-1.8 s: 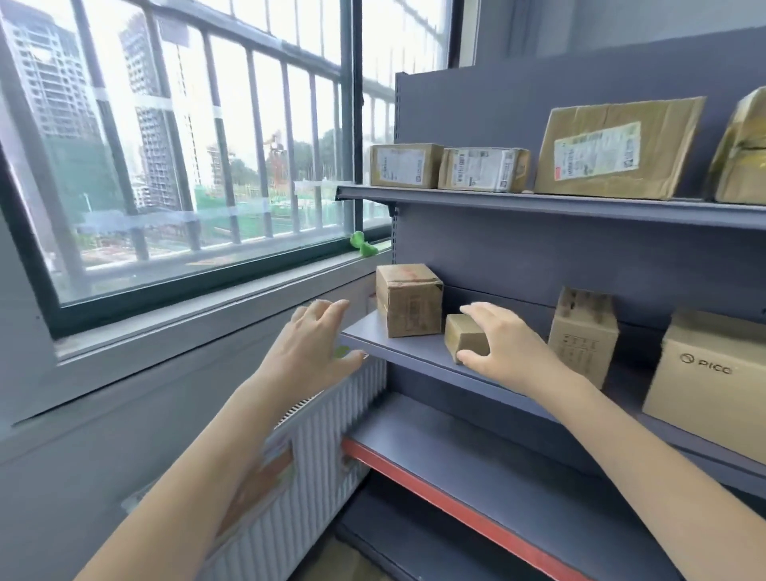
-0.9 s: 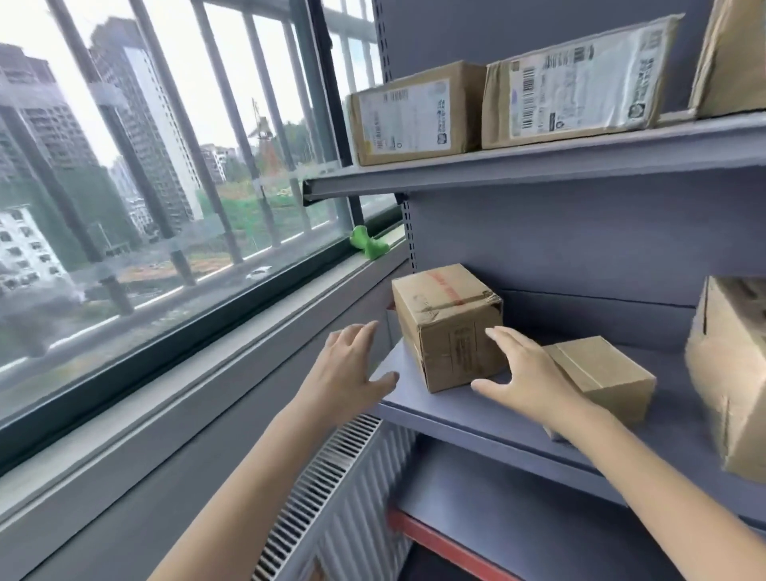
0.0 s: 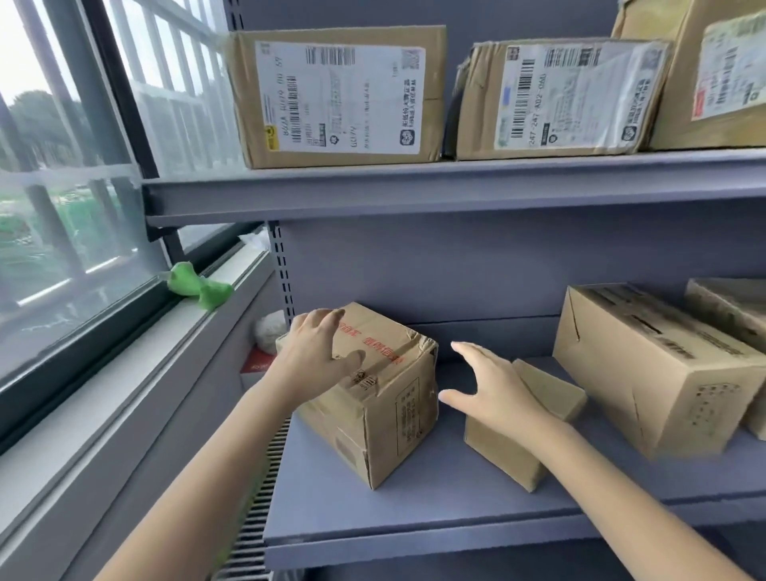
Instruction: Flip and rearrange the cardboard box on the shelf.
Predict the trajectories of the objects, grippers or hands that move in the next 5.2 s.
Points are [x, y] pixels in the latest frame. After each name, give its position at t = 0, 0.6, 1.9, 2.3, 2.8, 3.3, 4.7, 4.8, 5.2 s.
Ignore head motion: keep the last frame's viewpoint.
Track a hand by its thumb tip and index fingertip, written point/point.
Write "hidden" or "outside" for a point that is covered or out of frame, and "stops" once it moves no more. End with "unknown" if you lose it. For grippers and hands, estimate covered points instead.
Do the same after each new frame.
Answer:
cardboard box with red lettering: [365, 393] [358, 389] [375, 417] [373, 417] [359, 382] [367, 400] [357, 387] stops
left hand: [364, 354]/[342, 304] [328, 318]/[309, 298] [300, 363]/[306, 377] [320, 342]/[319, 365] [290, 350]/[287, 357] [304, 406]/[285, 386] [303, 409]/[288, 365] [306, 414]/[288, 368] [310, 434]/[298, 399]
right hand: [438, 385]/[449, 332] [399, 349]/[425, 328] [442, 385]/[453, 360] [415, 342]/[422, 363] [418, 405]/[429, 351] [429, 431]/[442, 374] [424, 413]/[424, 367] [424, 417]/[427, 383] [411, 435]/[424, 414]

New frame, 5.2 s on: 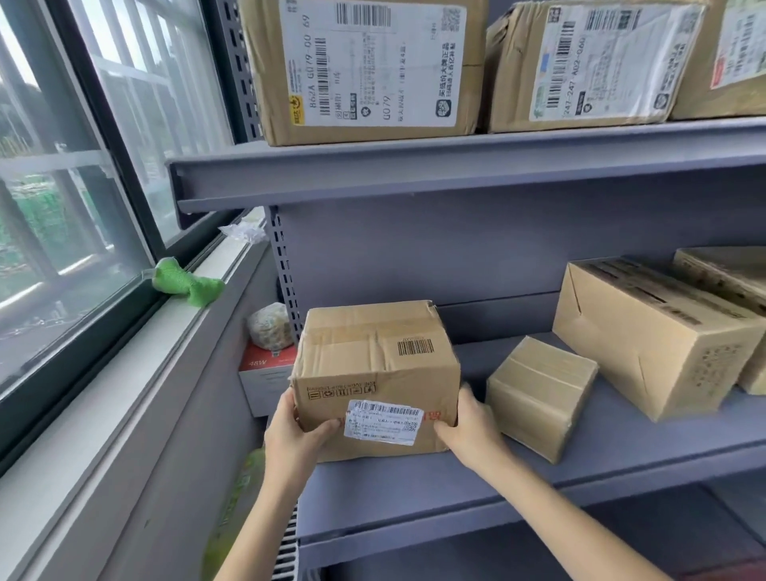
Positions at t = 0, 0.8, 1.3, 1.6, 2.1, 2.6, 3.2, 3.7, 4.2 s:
small taped cardboard box: [541, 397] [541, 397] [541, 396] [551, 393] [618, 350] [638, 385] [606, 373] [604, 414] [582, 415]
left hand: [334, 426]/[318, 392] [370, 450]/[323, 428] [557, 417]/[513, 389] [608, 446]/[554, 413] [652, 387]/[591, 339] [628, 355]/[614, 325] [622, 396]/[568, 347] [572, 399]/[518, 333] [551, 427]/[541, 373]
right hand: [436, 418]/[446, 397] [561, 396]/[559, 349] [599, 378]/[601, 346] [606, 381]/[595, 353] [680, 357]/[705, 308] [721, 404]/[679, 335] [699, 414]/[642, 391] [653, 439]/[628, 363] [614, 405]/[573, 352]

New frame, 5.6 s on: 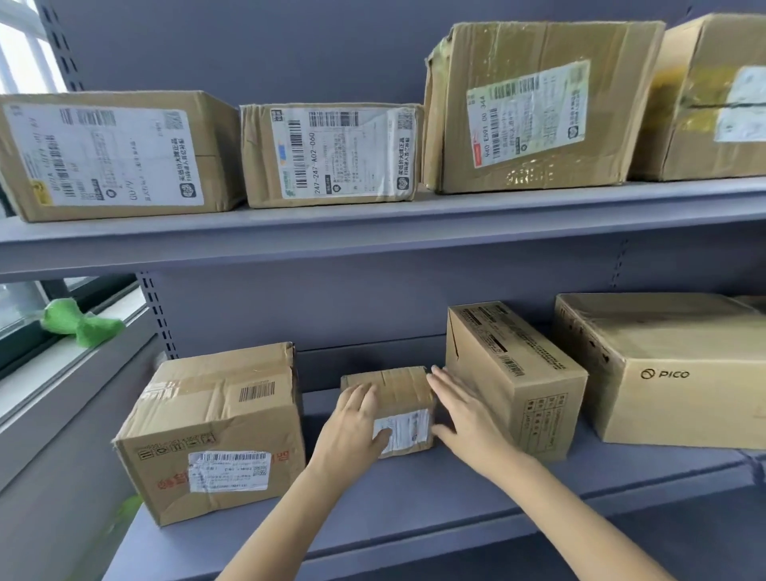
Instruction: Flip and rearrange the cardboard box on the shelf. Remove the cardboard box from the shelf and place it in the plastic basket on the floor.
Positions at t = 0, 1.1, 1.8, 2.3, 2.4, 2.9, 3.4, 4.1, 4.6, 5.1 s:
long cardboard box with black handwriting: [516, 379] [521, 380] [563, 445] [564, 454] [545, 451] [540, 427] [538, 447] [540, 467] [556, 477] [616, 546]
left hand: [387, 422]/[376, 379] [483, 425]/[451, 379] [536, 430]/[523, 391] [620, 398]/[573, 367] [670, 413]/[601, 379] [578, 429]/[552, 383] [535, 501]/[501, 440] [536, 546]/[515, 490] [537, 539]/[515, 498] outside/[574, 567]
right hand: [429, 414]/[428, 357] [507, 386]/[577, 344] [591, 480]/[651, 386] [648, 478]/[623, 487] [624, 501]/[602, 523] [627, 464]/[615, 454] [623, 493]/[629, 464] [630, 504]/[591, 500] [658, 560]/[598, 539] outside

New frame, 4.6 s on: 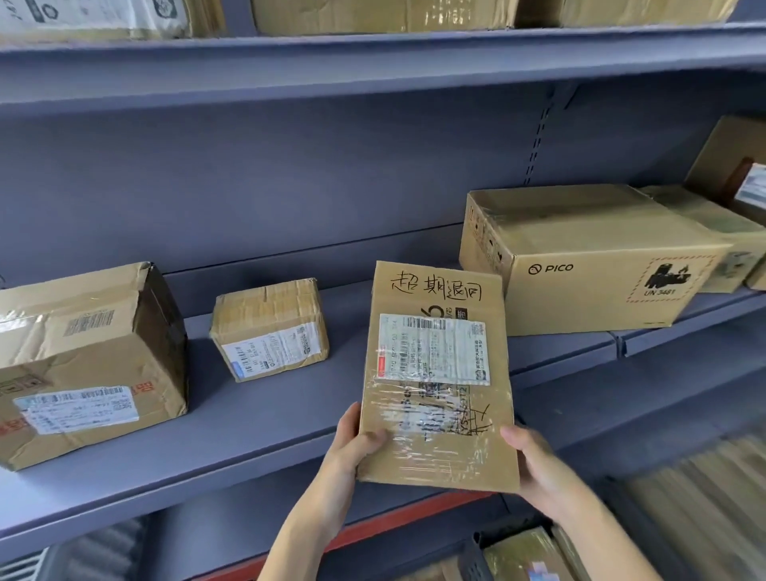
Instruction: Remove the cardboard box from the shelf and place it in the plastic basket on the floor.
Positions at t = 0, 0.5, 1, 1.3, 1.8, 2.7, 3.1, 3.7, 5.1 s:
long cardboard box with black handwriting: [438, 376] [516, 452] outside outside outside outside outside [716, 567] outside
left hand: [389, 441]/[388, 401] [457, 524]/[432, 455] outside outside outside outside outside outside outside
right hand: [497, 444]/[465, 426] [592, 540]/[532, 464] outside outside outside outside unknown

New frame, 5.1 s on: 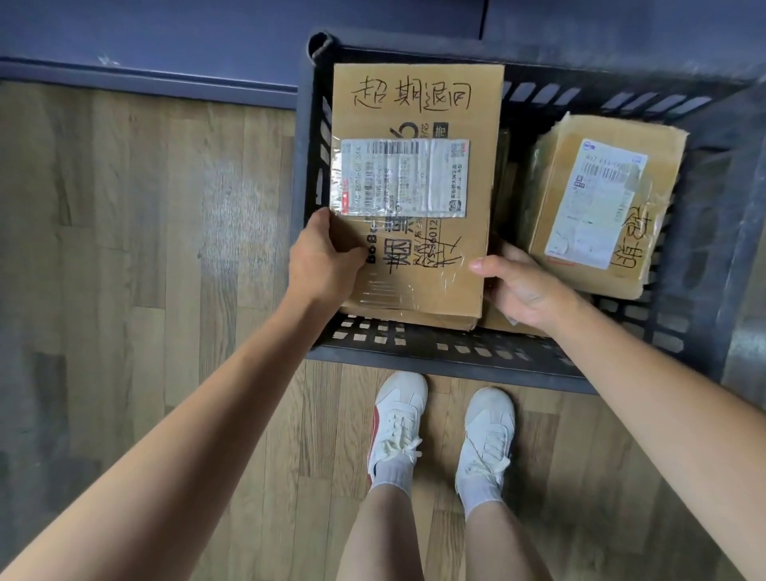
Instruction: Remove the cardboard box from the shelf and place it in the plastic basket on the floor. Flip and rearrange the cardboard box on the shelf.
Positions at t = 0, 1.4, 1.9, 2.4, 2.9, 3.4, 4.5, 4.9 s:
left hand: [361, 248]/[349, 233] [437, 231]/[400, 118] unknown
right hand: [465, 277]/[452, 238] [556, 268]/[584, 164] unknown

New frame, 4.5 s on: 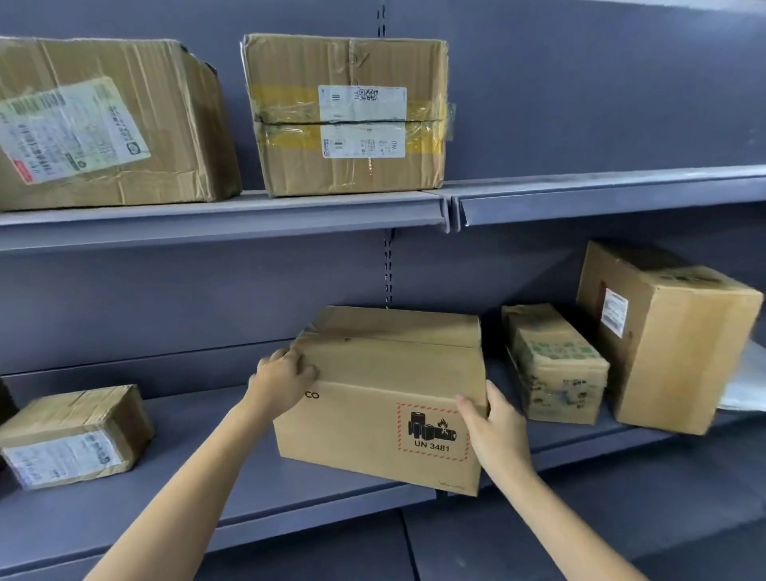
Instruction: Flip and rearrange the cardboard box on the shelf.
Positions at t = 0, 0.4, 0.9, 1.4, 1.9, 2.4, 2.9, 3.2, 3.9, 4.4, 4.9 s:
large PICO cardboard box: [385, 398] [355, 419] [360, 428] [332, 425] [309, 436] [242, 447] [232, 440] stops
left hand: [308, 363]/[302, 367] [361, 405]/[335, 383] [382, 456]/[354, 392] [252, 465]/[240, 419] [232, 513]/[229, 491] [154, 525]/[153, 508] [148, 507]/[146, 491] [154, 529]/[152, 515] outside/[255, 552] [427, 527]/[402, 473] [491, 542]/[465, 481]
right hand: [458, 392]/[462, 384] [416, 465]/[425, 420] [478, 406]/[474, 377] [400, 436]/[404, 418] [385, 462]/[390, 446] [325, 464]/[331, 449] [313, 457]/[326, 441] [314, 481]/[320, 461] [403, 535]/[410, 502] [501, 508]/[496, 471] [582, 530]/[583, 482]

